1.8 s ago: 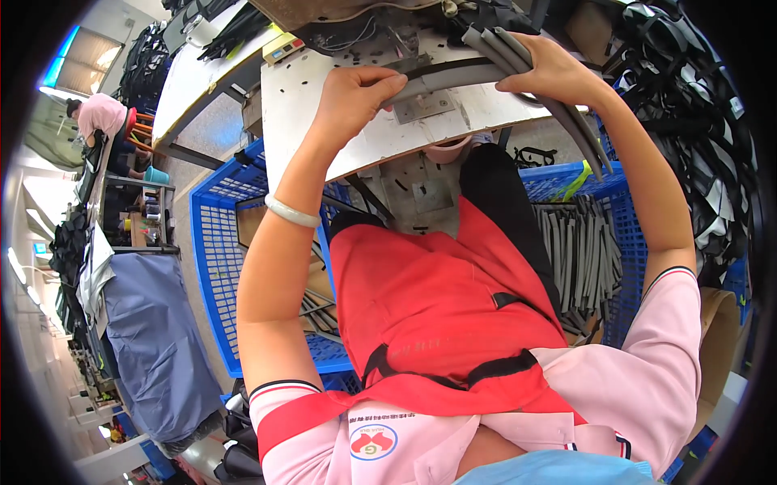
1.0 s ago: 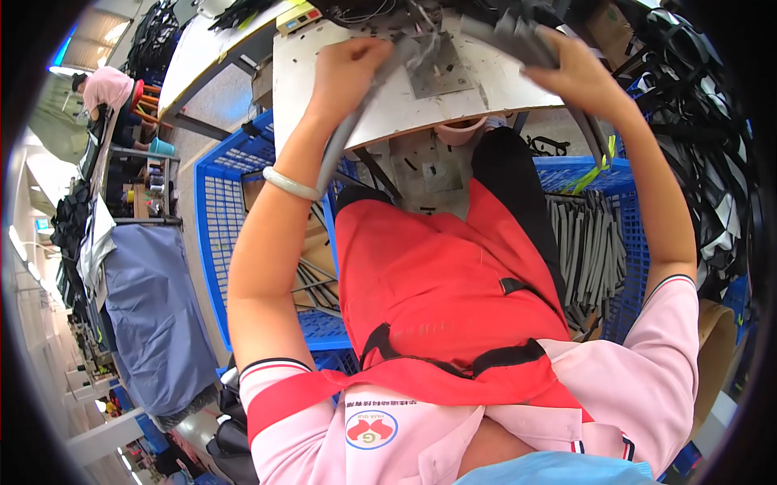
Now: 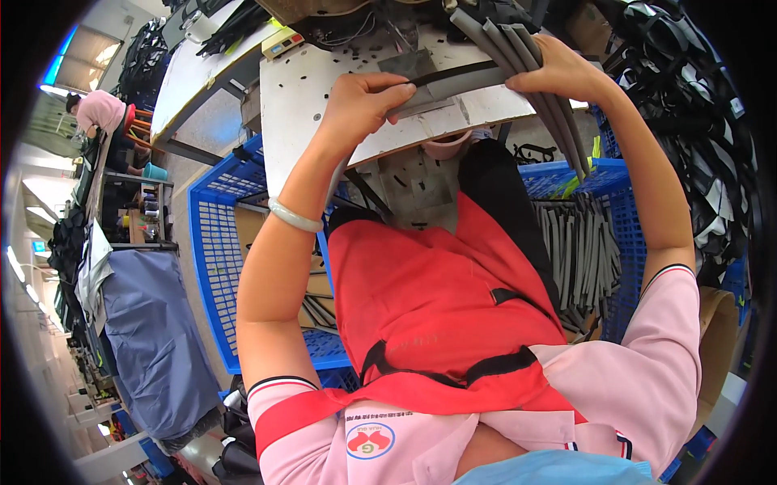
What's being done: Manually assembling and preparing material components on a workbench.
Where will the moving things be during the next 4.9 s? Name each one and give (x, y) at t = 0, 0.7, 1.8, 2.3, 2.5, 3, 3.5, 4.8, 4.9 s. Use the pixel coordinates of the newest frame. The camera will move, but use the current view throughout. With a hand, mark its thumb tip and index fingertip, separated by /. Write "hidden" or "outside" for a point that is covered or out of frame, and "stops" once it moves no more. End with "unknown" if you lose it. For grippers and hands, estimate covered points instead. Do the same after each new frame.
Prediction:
long chain of gray-and-black strips: (410, 93) (405, 71) (316, 185) (325, 184) (326, 189) (406, 256) (418, 230) (456, 235) (453, 238)
bundle of cut gray strips: (537, 85) (533, 74) (576, 211) (586, 262) (575, 256) hidden hidden hidden hidden
left hand: (412, 88)/(411, 89) (404, 67)/(404, 70) (319, 120)/(325, 124) (318, 121)/(325, 129) (321, 129)/(331, 137) (533, 258)/(532, 249) (373, 257)/(363, 231) (447, 242)/(460, 222) (446, 243)/(458, 224)
right hand: (515, 84)/(520, 65) (502, 63)/(508, 49) (596, 188)/(583, 174) (584, 250)/(590, 244) (577, 245)/(591, 231) (454, 272)/(452, 259) (737, 199)/(728, 188) (532, 201)/(517, 210) (531, 199)/(516, 211)

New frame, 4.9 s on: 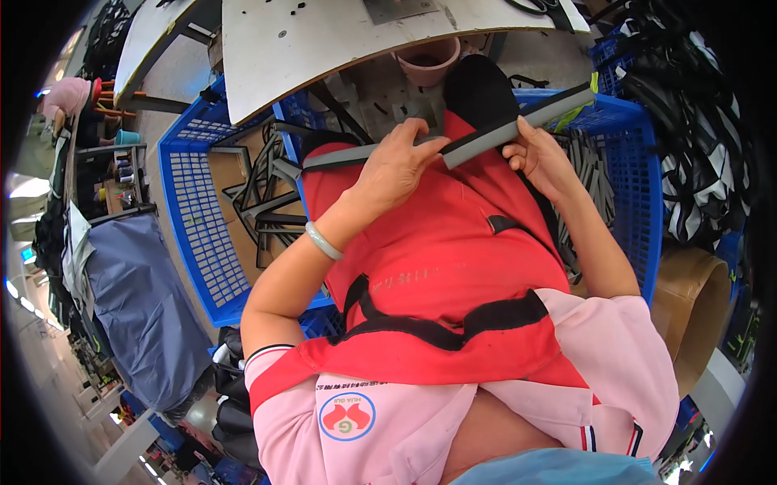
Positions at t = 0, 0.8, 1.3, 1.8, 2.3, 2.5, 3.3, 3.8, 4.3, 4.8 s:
long chain of gray-and-black strips: (439, 155) (423, 97) outside outside (389, 85) (372, 120) outside outside (360, 108) (404, 70)
bundle of cut gray strips: hidden hidden hidden hidden (443, 72) (472, 75) outside outside (451, 76) (508, 27)
left hand: (432, 159)/(445, 138) (416, 92)/(415, 96) outside outside (449, 17)/(441, 17) (454, 10)/(455, 20) outside outside (434, 7)/(423, 9) (395, 81)/(392, 96)
right hand: (528, 117)/(510, 129) (476, 97)/(472, 71) outside outside (383, 134)/(370, 123) (394, 124)/(387, 109) outside outside (399, 111)/(387, 98) (481, 62)/(467, 20)

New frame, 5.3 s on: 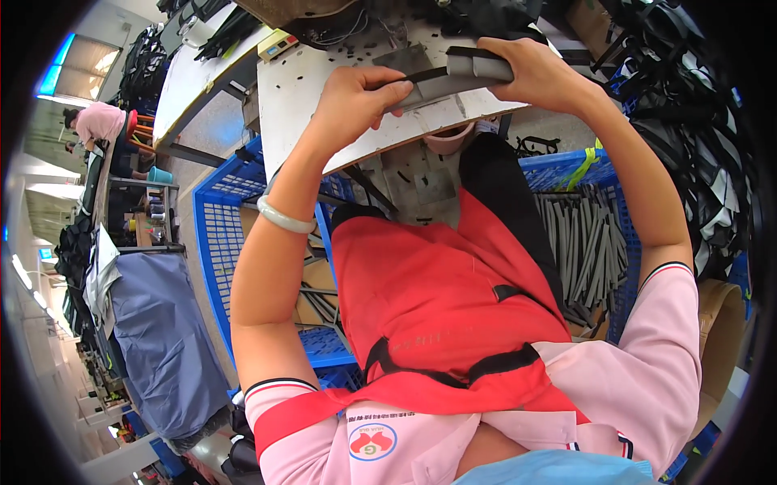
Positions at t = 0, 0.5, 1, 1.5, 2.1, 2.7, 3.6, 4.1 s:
long chain of gray-and-black strips: (410, 91) (405, 67) (322, 131) (373, 222) (409, 118) (405, 66) (364, 226) (431, 160)
bundle of cut gray strips: (510, 68) (503, 50) (506, 36) (469, 159) (553, 88) (553, 61) (469, 166) (555, 102)
left hand: (411, 87)/(408, 86) (404, 62)/(404, 64) (358, 43)/(366, 48) (404, 149)/(404, 156) (403, 115)/(407, 121) (402, 64)/(403, 68) (458, 113)/(456, 114) (434, 174)/(433, 154)
right hand: (500, 85)/(479, 41) (488, 66)/(474, 22) (497, 51)/(483, 12) (454, 175)/(431, 155) (529, 99)/(523, 42) (518, 61)/(516, 17) (437, 191)/(420, 181) (534, 120)/(526, 65)

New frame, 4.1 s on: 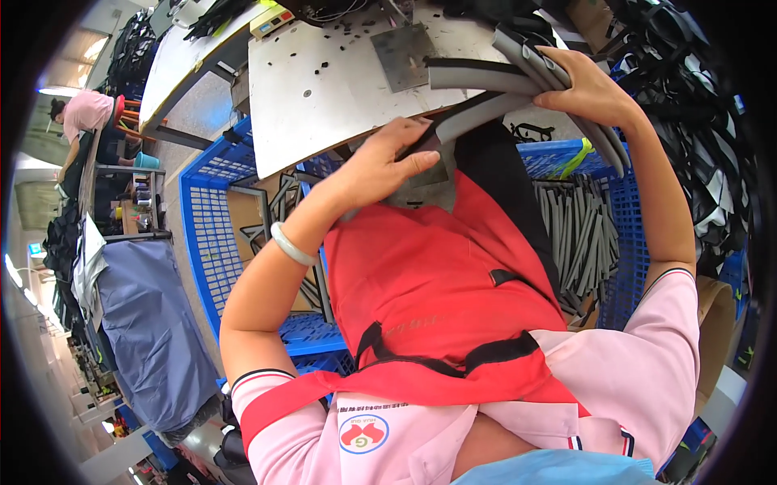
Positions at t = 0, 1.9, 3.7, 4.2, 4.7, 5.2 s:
long chain of gray-and-black strips: (431, 139) (325, 107) (409, 239) (445, 227) (435, 123) (413, 46)
bundle of cut gray strips: (561, 87) (578, 81) hidden hidden hidden hidden
left hand: (435, 153)/(433, 134) (351, 37)/(357, 41) (493, 237)/(490, 227) (448, 227)/(462, 219) (426, 120)/(421, 114) (411, 41)/(411, 47)
right hand: (539, 103)/(533, 49) (552, 57)/(552, 47) (545, 203)/(536, 194) (493, 237)/(480, 205) (487, 112)/(490, 95) (467, 44)/(465, 22)

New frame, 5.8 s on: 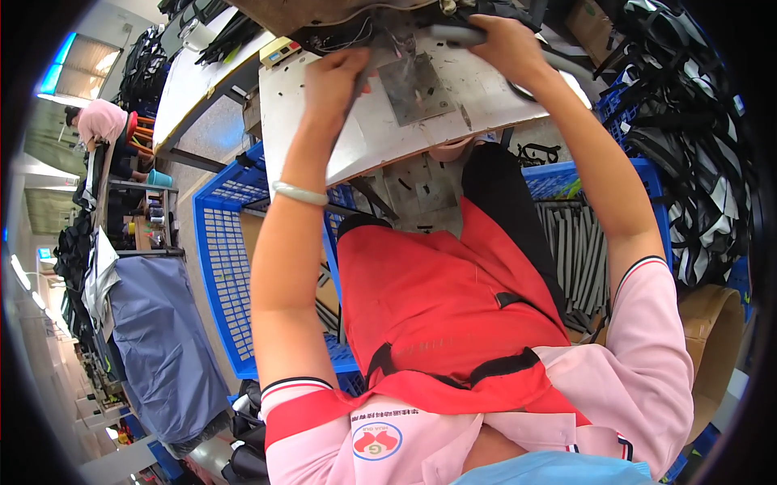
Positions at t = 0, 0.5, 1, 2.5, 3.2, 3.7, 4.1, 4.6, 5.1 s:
long chain of gray-and-black strips: (346, 109) (388, 218) (422, 101) (424, 186) (415, 92) (411, 75) (337, 127) (379, 235) (406, 117)
bundle of cut gray strips: (510, 44) (480, 164) (528, 82) (484, 176) (555, 77) (549, 70) (553, 45) (492, 169) (550, 85)
left hand: (371, 55)/(376, 58) (460, 118)/(462, 128) (420, 102)/(415, 99) (473, 117)/(470, 116) (414, 89)/(410, 91) (409, 70)/(407, 73) (377, 56)/(382, 62) (443, 135)/(447, 145) (408, 110)/(406, 113)
right hand: (475, 48)/(474, 29) (431, 195)/(426, 181) (487, 100)/(488, 60) (416, 207)/(407, 196) (510, 91)/(508, 39) (503, 73)/(499, 29) (511, 60)/(498, 23) (460, 187)/(448, 173) (523, 101)/(516, 43)

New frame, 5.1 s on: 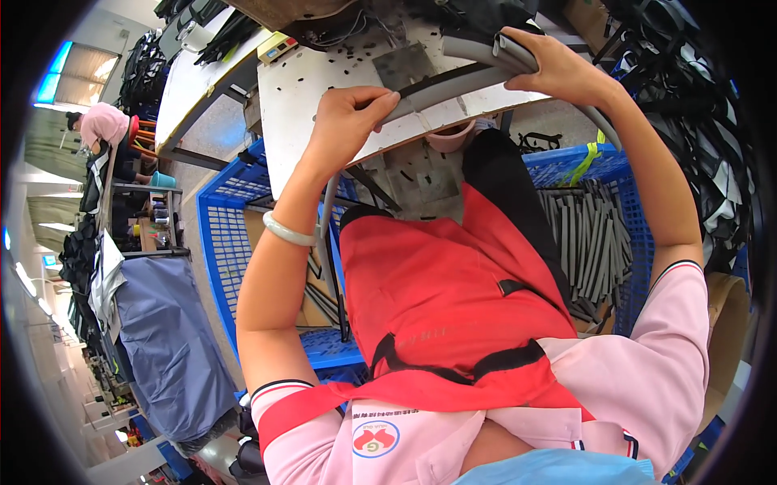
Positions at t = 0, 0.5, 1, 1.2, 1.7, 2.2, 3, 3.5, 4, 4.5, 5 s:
long chain of gray-and-black strips: (398, 104) (399, 70) (343, 132) (384, 179) (418, 184) (400, 86) (393, 63) (316, 102) (311, 168) (311, 171) (415, 246)
bundle of cut gray strips: (540, 67) (544, 52) (528, 32) (487, 141) (528, 111) (557, 65) (554, 44) (571, 40) (584, 203) (578, 248) (609, 240)
left hand: (400, 97)/(399, 101) (402, 63)/(402, 71) (383, 49)/(388, 56) (422, 97)/(416, 99) (410, 172)/(420, 188) (403, 80)/(401, 86) (390, 57)/(392, 62) (344, 47)/(352, 51) (330, 117)/(328, 123) (332, 117)/(323, 118) (517, 208)/(516, 202)
right hand: (514, 84)/(503, 28) (512, 60)/(505, 15) (510, 52)/(515, 33) (486, 146)/(477, 127) (524, 130)/(509, 102) (533, 70)/(531, 52) (522, 43)/(523, 30) (538, 29)/(541, 21) (591, 186)/(579, 179) (577, 259)/(595, 247) (463, 248)/(449, 221)

